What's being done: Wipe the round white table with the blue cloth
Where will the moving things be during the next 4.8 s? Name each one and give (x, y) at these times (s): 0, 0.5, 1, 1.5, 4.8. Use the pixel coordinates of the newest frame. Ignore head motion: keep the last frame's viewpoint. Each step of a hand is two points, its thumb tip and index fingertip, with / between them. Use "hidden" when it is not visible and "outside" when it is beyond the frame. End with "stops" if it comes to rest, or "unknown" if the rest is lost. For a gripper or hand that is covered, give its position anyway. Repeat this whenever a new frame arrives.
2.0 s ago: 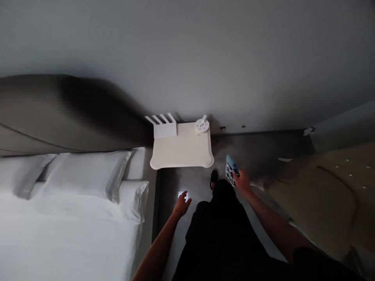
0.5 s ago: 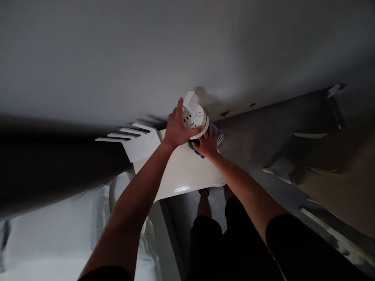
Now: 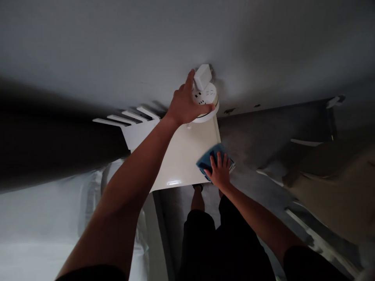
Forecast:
blue patterned cloth: (215, 162) (208, 131) (212, 169) (196, 142) hidden
round white power strip with charger: (205, 96) (207, 102) (204, 106) (203, 110) (202, 126)
left hand: (203, 99)/(187, 70) (203, 100)/(190, 80) (210, 119)/(197, 86) (208, 121)/(192, 87) (108, 135)/(113, 139)
right hand: (205, 167)/(210, 155) (197, 122)/(207, 111) (202, 182)/(201, 169) (185, 151)/(185, 139) unknown

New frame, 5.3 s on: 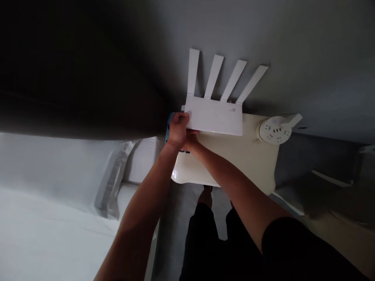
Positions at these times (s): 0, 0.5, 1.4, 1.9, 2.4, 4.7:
blue patterned cloth: (174, 131) (219, 155) (231, 164) (207, 169) (183, 169) outside
white router with four antennas: (214, 116) (207, 121) stops
right hand: (170, 136)/(171, 129) (209, 162)/(212, 149) (219, 170)/(223, 158) (200, 183)/(197, 170) (174, 186)/(170, 172) outside

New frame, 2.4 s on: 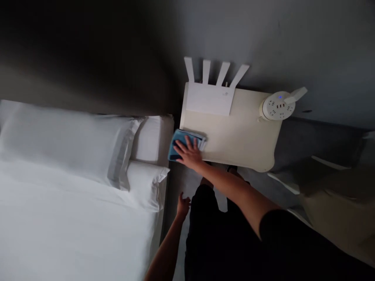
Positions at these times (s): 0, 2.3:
blue patterned cloth: (186, 145) (331, 253)
left hand: (191, 195)/(185, 191) (261, 213)/(251, 200)
right hand: (178, 160)/(174, 147) (357, 268)/(339, 252)

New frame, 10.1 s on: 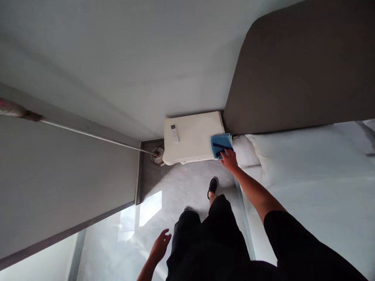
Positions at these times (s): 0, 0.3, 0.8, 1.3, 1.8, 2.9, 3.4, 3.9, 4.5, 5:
blue patterned cloth: (221, 145) (221, 145) (213, 121) (218, 148) (206, 120) (186, 125) (176, 147) (168, 132) (166, 161) (206, 153)
white remote control: (175, 133) (175, 133) (175, 133) (175, 133) hidden (169, 172) (167, 171) (168, 177) (168, 178) (168, 174)
left hand: (174, 234)/(172, 231) (180, 200)/(179, 201) (178, 164)/(179, 165) (177, 138)/(169, 137) unknown
right hand: (221, 159)/(221, 152) (215, 150)/(217, 143) (208, 122)/(211, 117) (212, 152)/(212, 146) (200, 126)/(202, 120) (182, 131)/(184, 125) (174, 153)/(172, 148) (165, 138)/(165, 130) (165, 168)/(161, 165) (203, 160)/(202, 158)

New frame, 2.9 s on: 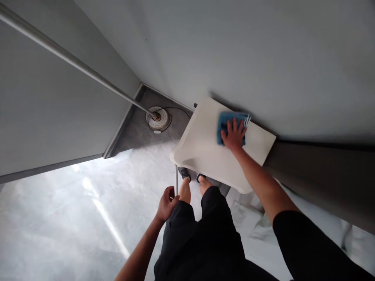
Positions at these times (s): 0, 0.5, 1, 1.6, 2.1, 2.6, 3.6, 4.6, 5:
blue patterned cloth: (232, 128) (201, 149) (203, 121) (177, 160) (231, 179) (187, 139) (253, 184) (190, 132) (215, 166)
white remote control: (176, 182) (176, 184) (173, 192) (173, 194) (176, 190) (179, 193) (208, 169) (182, 182) (193, 161)
left hand: (179, 195)/(176, 190) (179, 197)/(175, 191) (176, 205)/(173, 199) (177, 207)/(174, 201) (180, 204)/(177, 198) (185, 208)/(179, 202) (213, 185)/(203, 177) (190, 195)/(182, 190) (199, 176)/(190, 170)
right hand: (222, 133)/(227, 123) (194, 157)/(194, 147) (194, 127)/(200, 113) (172, 170)/(167, 161) (223, 185)/(221, 178) (180, 144)/(181, 134) (253, 187)/(256, 179) (178, 136)/(181, 133) (209, 179)/(207, 169)

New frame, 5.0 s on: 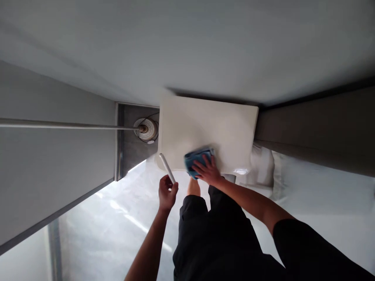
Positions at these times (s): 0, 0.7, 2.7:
blue patterned cloth: (199, 162) (218, 157) outside
white remote control: (168, 169) (183, 126) hidden
left hand: (176, 181)/(170, 177) (186, 137)/(177, 132) outside
right hand: (197, 176)/(192, 168) (204, 166)/(209, 153) outside

